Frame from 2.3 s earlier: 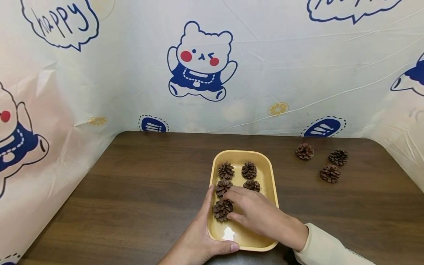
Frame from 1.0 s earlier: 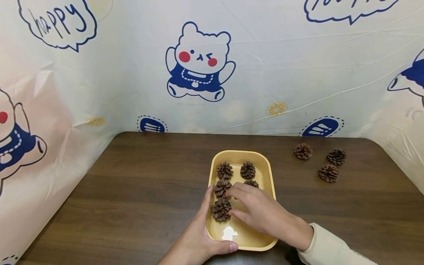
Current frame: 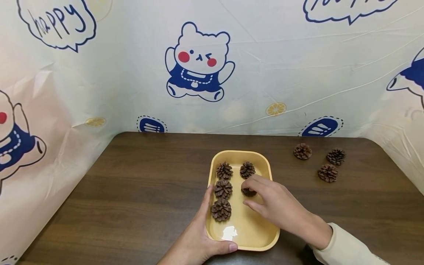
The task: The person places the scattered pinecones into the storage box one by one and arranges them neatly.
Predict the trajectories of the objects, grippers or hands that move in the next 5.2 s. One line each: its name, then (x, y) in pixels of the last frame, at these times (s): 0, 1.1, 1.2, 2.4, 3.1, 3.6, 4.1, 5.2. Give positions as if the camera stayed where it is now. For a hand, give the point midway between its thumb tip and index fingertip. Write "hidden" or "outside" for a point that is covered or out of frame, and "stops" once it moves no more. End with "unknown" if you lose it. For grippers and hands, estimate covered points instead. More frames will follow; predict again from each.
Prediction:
right hand: (236, 196) (271, 174) (276, 172) (308, 165) (317, 166) (320, 168) stops

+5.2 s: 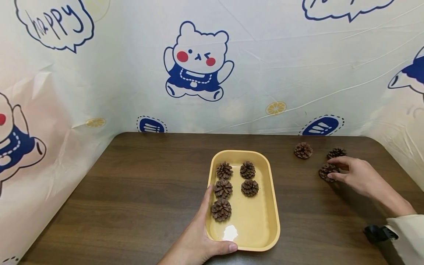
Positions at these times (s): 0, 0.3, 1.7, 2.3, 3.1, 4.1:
brown pinecone: (328, 173) (327, 173) (313, 170) (300, 173) (278, 184) (258, 200)
right hand: (322, 168) (321, 168) (306, 170) (292, 171) (269, 183) (248, 200)

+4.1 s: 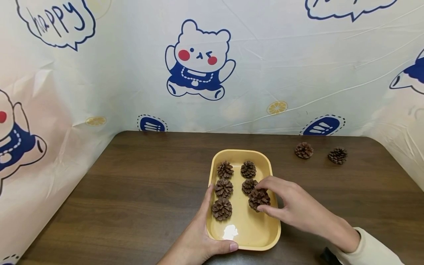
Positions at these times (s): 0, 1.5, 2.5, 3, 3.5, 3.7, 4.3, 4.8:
brown pinecone: (259, 199) (252, 208) stops
right hand: (249, 200) (244, 206) (244, 210) (244, 210) stops

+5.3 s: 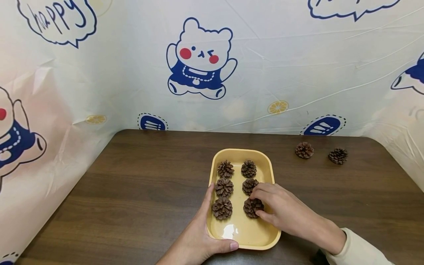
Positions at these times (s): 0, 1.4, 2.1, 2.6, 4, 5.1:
right hand: (247, 207) (249, 202) (261, 183) (273, 168) (296, 146) (298, 145)

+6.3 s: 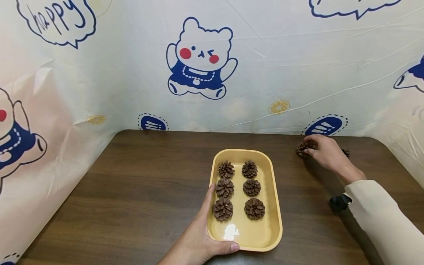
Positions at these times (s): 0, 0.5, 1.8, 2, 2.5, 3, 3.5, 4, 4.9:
brown pinecone: (305, 149) (304, 150) (293, 153) (290, 155) (280, 166) (260, 187) (246, 208) (233, 225) (225, 231)
right hand: (299, 145) (297, 146) (287, 153) (284, 155) (273, 166) (254, 186) (237, 208) (226, 224) (218, 228)

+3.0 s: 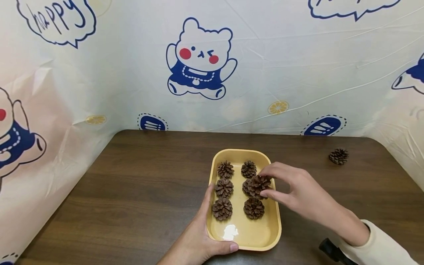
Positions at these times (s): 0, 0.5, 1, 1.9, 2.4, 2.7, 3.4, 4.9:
brown pinecone: (260, 186) (245, 208) (233, 224) (225, 230) stops
right hand: (253, 186) (236, 208) (226, 224) (218, 228) (216, 229) (216, 229) (219, 226) (220, 226)

